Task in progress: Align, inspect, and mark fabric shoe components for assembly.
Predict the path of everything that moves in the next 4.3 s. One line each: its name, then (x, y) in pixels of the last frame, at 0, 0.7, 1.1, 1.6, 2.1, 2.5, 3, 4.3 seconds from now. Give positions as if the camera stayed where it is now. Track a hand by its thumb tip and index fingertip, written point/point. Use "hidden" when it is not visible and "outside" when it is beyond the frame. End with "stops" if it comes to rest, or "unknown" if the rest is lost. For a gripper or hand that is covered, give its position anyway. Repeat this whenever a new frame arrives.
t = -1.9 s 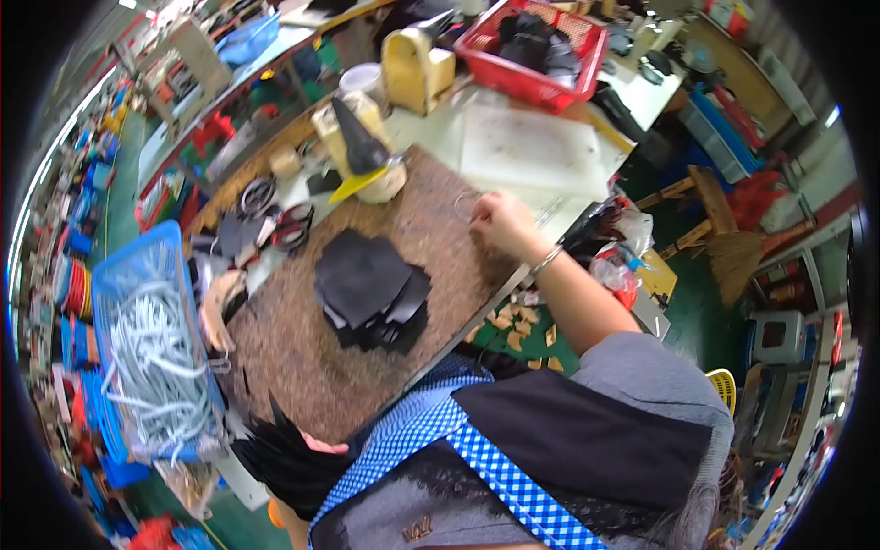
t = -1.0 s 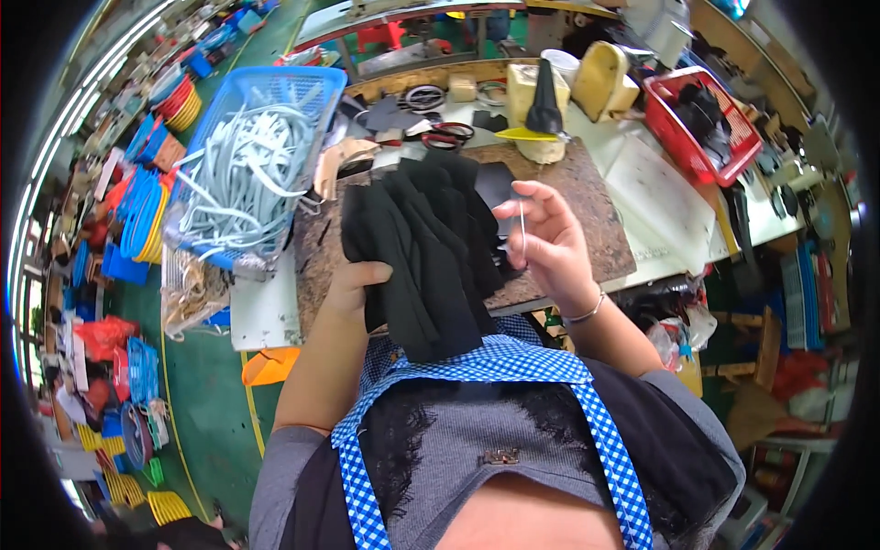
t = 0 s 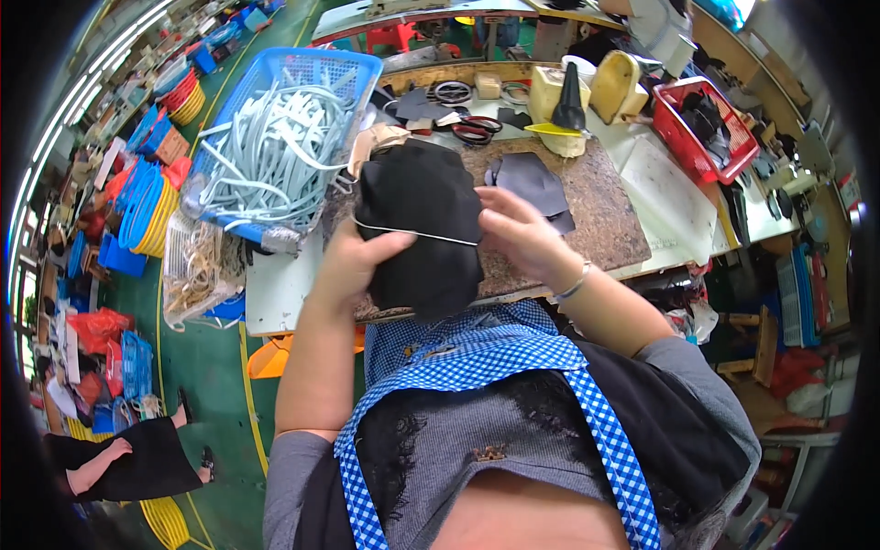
thick bundle of black fabric pieces: (418, 228) (477, 237) (468, 240) (408, 282) (409, 283) (480, 247) (419, 230) (385, 312)
white rubber band: (424, 235) (471, 221) (467, 216) (404, 251) (411, 264) (427, 265) (396, 233) (394, 309)
blue basket of pale blue strips: (282, 144) (272, 151) (183, 235) (238, 499) (285, 442) hidden hidden (289, 388)
red basket of black pieces: (704, 128) (704, 128) (704, 128) (704, 128) (704, 128) (704, 128) (702, 126) (273, 156)
left hand: (408, 238)/(409, 204) (263, 218)/(266, 222) (204, 327)/(206, 314) (294, 518)/(286, 516) (300, 438)/(308, 437) (487, 271)/(473, 238) (411, 240)/(424, 217) (359, 323)/(375, 314)
right hand: (479, 211)/(471, 192) (489, 235)/(472, 237) (478, 241)/(462, 244) (411, 285)/(408, 288) (417, 290)/(408, 287) (507, 272)/(509, 229) (713, 166)/(707, 177) (330, 171)/(337, 181)

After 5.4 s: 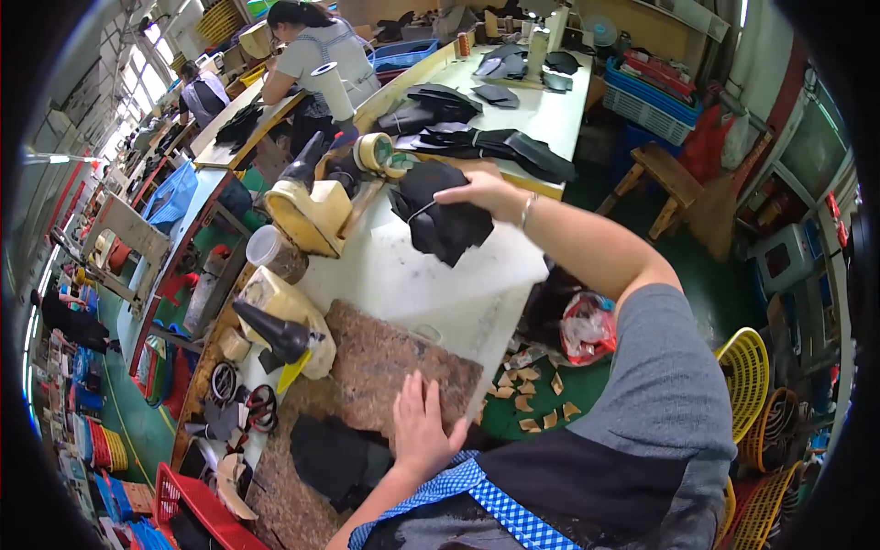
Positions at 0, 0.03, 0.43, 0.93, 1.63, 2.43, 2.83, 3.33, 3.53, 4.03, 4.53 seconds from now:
thick bundle of black fabric pieces: (440, 210) (438, 201) (428, 194) stops
white rubber band: (421, 210) (419, 204) (444, 200) (444, 200) hidden hidden hidden hidden hidden hidden hidden
pile of glossy dark leather pieces: (338, 458) (338, 458) (338, 458) (338, 458) (338, 458) (338, 458) (338, 458) (326, 469) (320, 478) outside outside
stack of black rectangular fabric pieces: (407, 120) (407, 120) (398, 123) (392, 107) (335, 489) outside outside outside outside stops
white rubber band: hidden hidden (400, 124) (395, 105) (353, 485) outside (345, 545) (390, 435) stops
left hand: (463, 423)/(439, 384) (463, 422)/(438, 383) (448, 417)/(438, 397) (445, 418)/(438, 396) (369, 473)/(371, 435) outside outside outside outside outside outside
right hand: (438, 206)/(440, 201) (433, 190)/(438, 184) (411, 133)/(416, 106) (415, 107)/(417, 108) (412, 509)/(394, 498) outside (362, 387)/(356, 364) (383, 480)/(334, 477) (379, 475)/(336, 475) outside (331, 515)/(326, 511)

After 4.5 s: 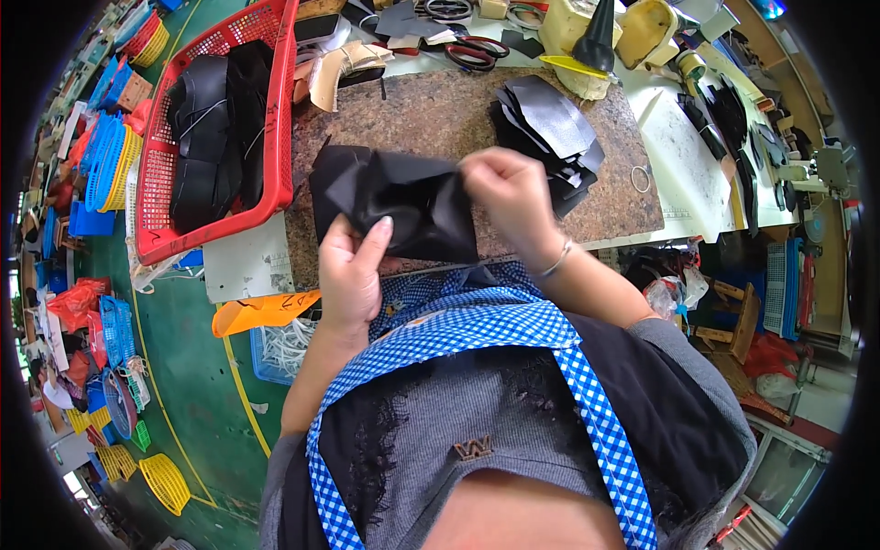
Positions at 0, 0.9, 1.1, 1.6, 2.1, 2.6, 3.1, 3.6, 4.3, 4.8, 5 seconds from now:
thin stack of black fabric pieces: (403, 206) (409, 221) (355, 219) (401, 219) (398, 220) (398, 235) (388, 205) (387, 210) (356, 255) (340, 241) (370, 230)
black rectangular fabric piece: hidden hidden hidden hidden hidden hidden hidden hidden (481, 119) (514, 92) (419, 141)
left hand: (387, 223)/(383, 203) (409, 226)/(402, 233) (339, 229)/(345, 211) (395, 228)/(390, 243) (396, 222)/(395, 232) (398, 234)/(393, 245) (406, 233)/(401, 241) (387, 235)/(374, 207) (346, 237)/(341, 248) (324, 239)/(265, 202) (366, 231)/(309, 197)
right hand: (469, 172)/(465, 164) (431, 219)/(429, 211) (499, 131)/(493, 131) (414, 243)/(414, 214) (423, 225)/(406, 199) (425, 226)/(420, 222) (422, 237)/(421, 226) (424, 229)/(426, 219) (494, 136)/(499, 135) (504, 94)/(525, 105) (442, 185)/(444, 161)

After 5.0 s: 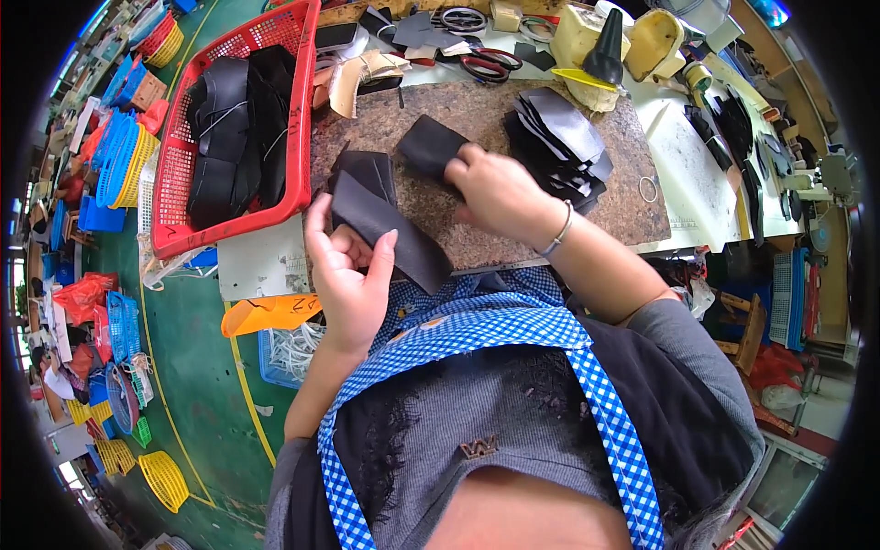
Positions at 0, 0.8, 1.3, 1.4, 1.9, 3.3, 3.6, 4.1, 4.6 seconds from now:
thin stack of black fabric pieces: (389, 231) (408, 227) (403, 222) (404, 220) (407, 229) (395, 232) (408, 241) (408, 235) (404, 234)
left hand: (386, 232)/(331, 197) (376, 236)/(365, 219) (406, 234)/(401, 228) (404, 235)/(402, 227) (395, 250)/(385, 237) (398, 240)/(379, 230) (410, 241)/(399, 234) (403, 236)/(386, 229) (407, 240)/(391, 227)
right hand: (459, 192)/(461, 168) (496, 141)/(488, 142) (429, 243)/(424, 227) (430, 241)/(427, 225) (438, 212)/(434, 209) (420, 243)/(413, 230) (424, 247)/(420, 239) (418, 236)/(417, 224) (426, 241)/(421, 231)

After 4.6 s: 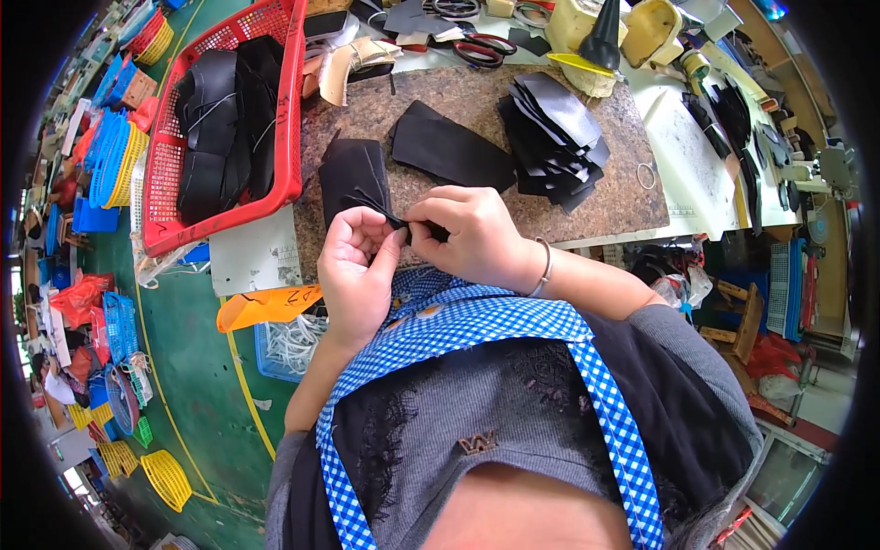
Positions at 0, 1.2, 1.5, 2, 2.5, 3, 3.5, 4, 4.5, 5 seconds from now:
stack of black rectangular fabric pieces: (352, 173) (352, 173) (352, 173) (352, 173) (352, 173) (352, 173) (352, 173) (355, 201) (346, 153) (346, 153)
thin stack of black fabric pieces: (396, 223) (400, 226) (399, 228) (399, 232) (351, 201) (383, 209) (345, 219) hidden hidden hidden
thin stack of black fabric pieces: hidden hidden hidden hidden hidden hidden hidden hidden (401, 240) (385, 206)
black rectangular fabric piece: hidden hidden hidden hidden (459, 170) (453, 144) (453, 144) (453, 144) hidden hidden
black rectangular fabric piece: hidden hidden hidden hidden hidden hidden (470, 149) (466, 108) (449, 144) (449, 144)
left hand: (399, 229)/(382, 216) (393, 232)/(381, 216) (395, 236)/(382, 223) (403, 241)/(391, 229) (333, 241)/(316, 211) (369, 245)/(352, 227) (331, 245)/(312, 230) (348, 227)/(317, 208) (362, 248)/(363, 224) (388, 231)/(385, 217)
right hand: (419, 230)/(413, 220) (420, 231)/(418, 223) (417, 229)/(413, 218) (421, 246)/(415, 234) (480, 138)/(476, 139) (408, 212)/(401, 205) (476, 134)/(475, 133) (487, 122)/(477, 103) (425, 261)/(393, 227) (418, 229)/(408, 206)

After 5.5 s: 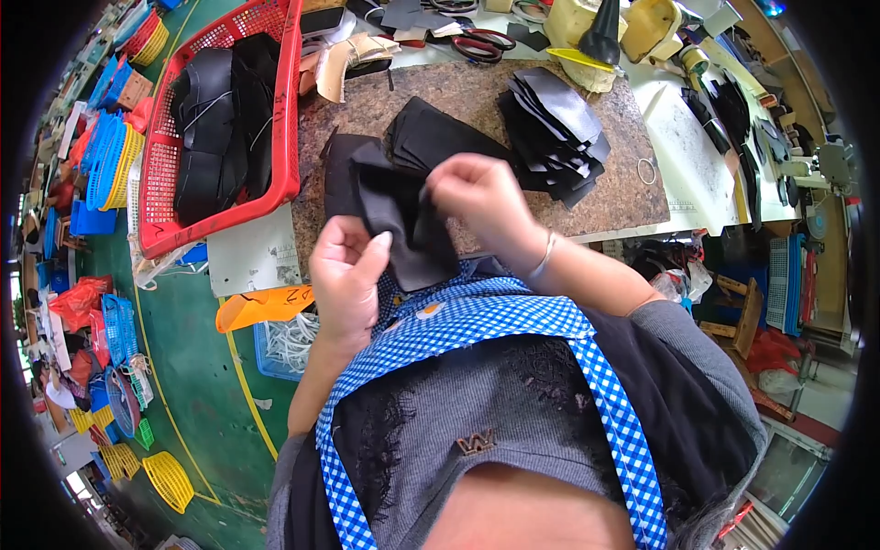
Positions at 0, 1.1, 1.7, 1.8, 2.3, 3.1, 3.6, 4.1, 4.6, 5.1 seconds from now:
thin stack of black fabric pieces: (403, 217) (384, 215) (356, 234) (366, 234) (399, 213) (394, 215) (382, 213) (385, 215) (375, 182) (394, 208)
black rectangular fabric piece: hidden hidden (524, 72) (487, 40) (451, 122) hidden hidden hidden hidden hidden
left hand: (386, 233)/(371, 234) (367, 223)/(362, 212) (334, 232)/(341, 197) (346, 230)/(349, 199) (389, 207)/(395, 183) (392, 201)/(391, 204) (408, 228)/(406, 223) (380, 219)/(373, 226) (372, 216)/(373, 215) (404, 212)/(402, 213)
right hand: (433, 184)/(431, 185) (452, 160)/(453, 152) (554, 71)/(551, 71) (536, 77)/(540, 76) (432, 171)/(426, 164) (413, 221)/(407, 205) (425, 222)/(418, 209) (471, 133)/(475, 123) (485, 123)/(480, 125) (426, 222)/(422, 209)

